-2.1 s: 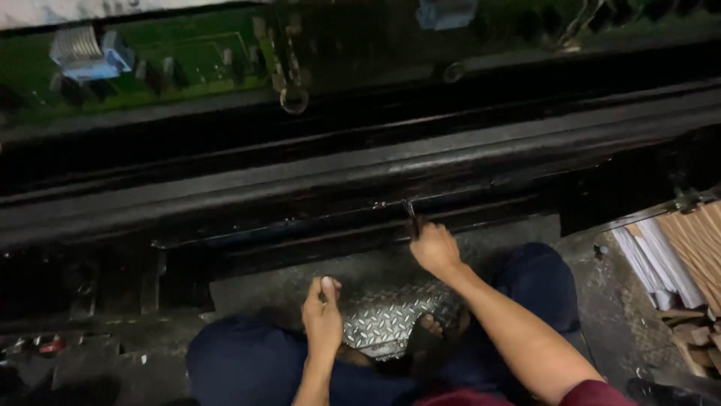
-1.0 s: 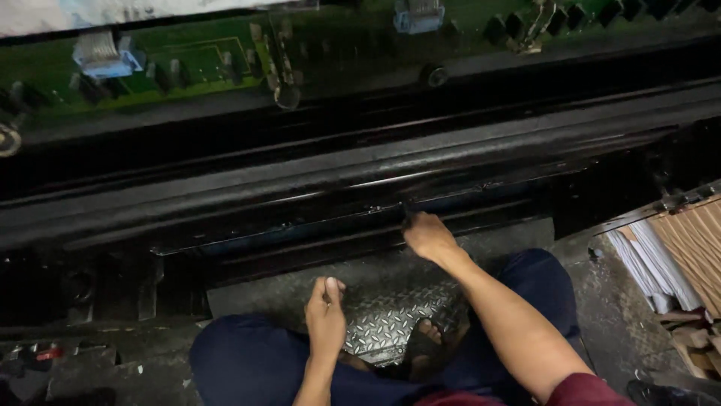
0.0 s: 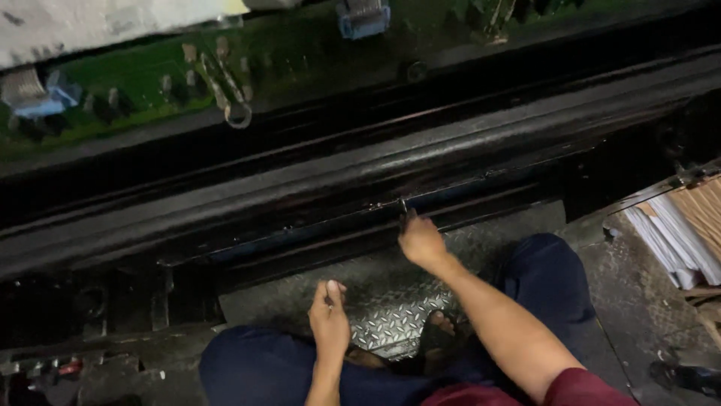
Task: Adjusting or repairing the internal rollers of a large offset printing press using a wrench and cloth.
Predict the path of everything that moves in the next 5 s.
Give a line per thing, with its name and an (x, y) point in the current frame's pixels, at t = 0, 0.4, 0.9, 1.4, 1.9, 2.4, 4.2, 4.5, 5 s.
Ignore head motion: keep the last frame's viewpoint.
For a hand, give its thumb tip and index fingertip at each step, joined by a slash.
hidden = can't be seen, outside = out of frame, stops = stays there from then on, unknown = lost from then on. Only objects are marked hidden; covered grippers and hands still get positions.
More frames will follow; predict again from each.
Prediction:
dark-handled pin wrench: (408, 215) (409, 222) (405, 211) (409, 210) (389, 275) (385, 303) hidden hidden (319, 292)
thin bent metal wrench: (329, 301) (329, 296) (327, 296) (329, 292) (352, 313) (378, 314) hidden hidden (355, 341)
left hand: (333, 281)/(341, 290) (335, 276)/(344, 287) (332, 277)/(341, 287) (334, 278)/(341, 286) (331, 276)/(341, 291) (352, 260)/(363, 269) (2, 336)/outside (8, 335)/outside (33, 332)/outside
right hand: (406, 223)/(411, 222) (406, 231)/(412, 226) (399, 212)/(404, 215) (410, 228)/(411, 228) (384, 281)/(389, 282) (378, 310)/(380, 296) (486, 269)/(470, 258) (340, 323)/(322, 317) (336, 304)/(328, 299)

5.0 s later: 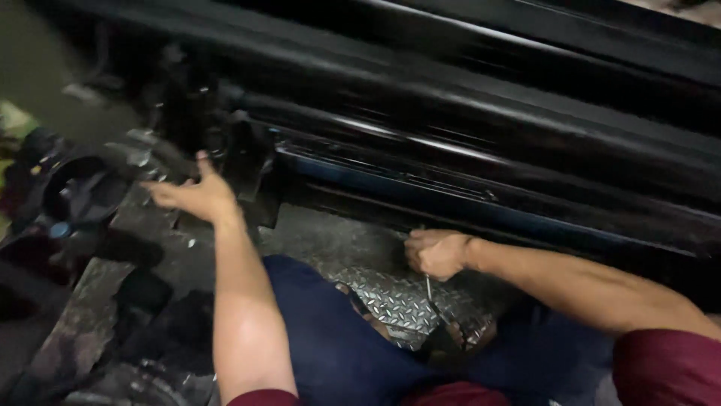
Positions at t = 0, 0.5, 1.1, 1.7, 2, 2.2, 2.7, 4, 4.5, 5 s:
dark-handled pin wrench: (417, 242) (456, 246) (504, 249) (469, 293) (464, 295) (459, 294) (460, 294) (437, 298) (444, 307) hidden
thin bent metal wrench: (431, 299) (516, 285) (486, 257) hidden hidden hidden hidden hidden hidden hidden
white-edged printing plate: hidden hidden hidden hidden hidden hidden hidden (471, 201) (471, 201) (490, 201)
left hand: (203, 156)/(137, 184) (205, 160)/(145, 184) (197, 172)/(143, 191) (198, 177)/(140, 197) (193, 177)/(133, 196) (194, 174)/(128, 194) (197, 159)/(130, 190) (246, 151)/(233, 150) (266, 144)/(259, 144) (271, 143)/(267, 148)
right hand: (428, 260)/(422, 253) (503, 282)/(482, 271) (501, 257)/(510, 240) (473, 305)/(471, 290) (472, 309)/(467, 291) (473, 312)/(465, 293) (465, 303)/(462, 287) (448, 315)/(440, 294) (454, 320)/(448, 301) (401, 261)/(386, 248)

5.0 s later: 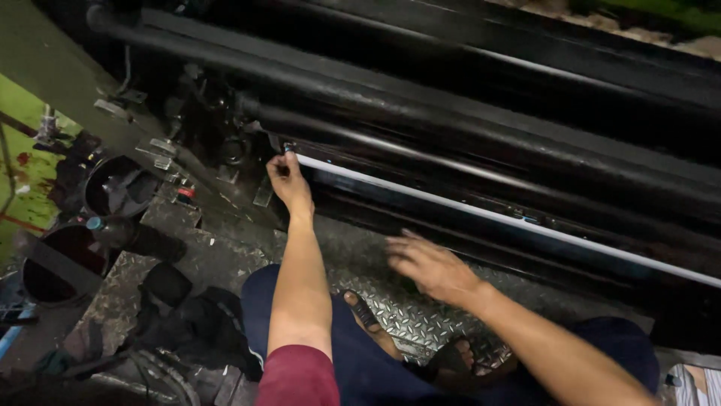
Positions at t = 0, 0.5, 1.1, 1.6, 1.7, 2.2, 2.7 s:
dark-handled pin wrench: hidden hidden hidden (536, 239) (516, 271) (533, 255) (533, 253)
thin bent metal wrench: hidden hidden hidden hidden (548, 341) (558, 329) (561, 332)
left hand: (290, 154)/(287, 158) (290, 157)/(287, 162) (292, 155)/(289, 161) (293, 157)/(290, 161) (294, 157)/(290, 162) (296, 158)/(293, 163) (297, 168)/(285, 166)
right hand: (410, 273)/(395, 258) (427, 250)/(420, 242) (468, 282)/(468, 271) (568, 246)/(536, 247) (559, 255)/(531, 253) (572, 256)/(537, 244) (542, 292)/(542, 284)

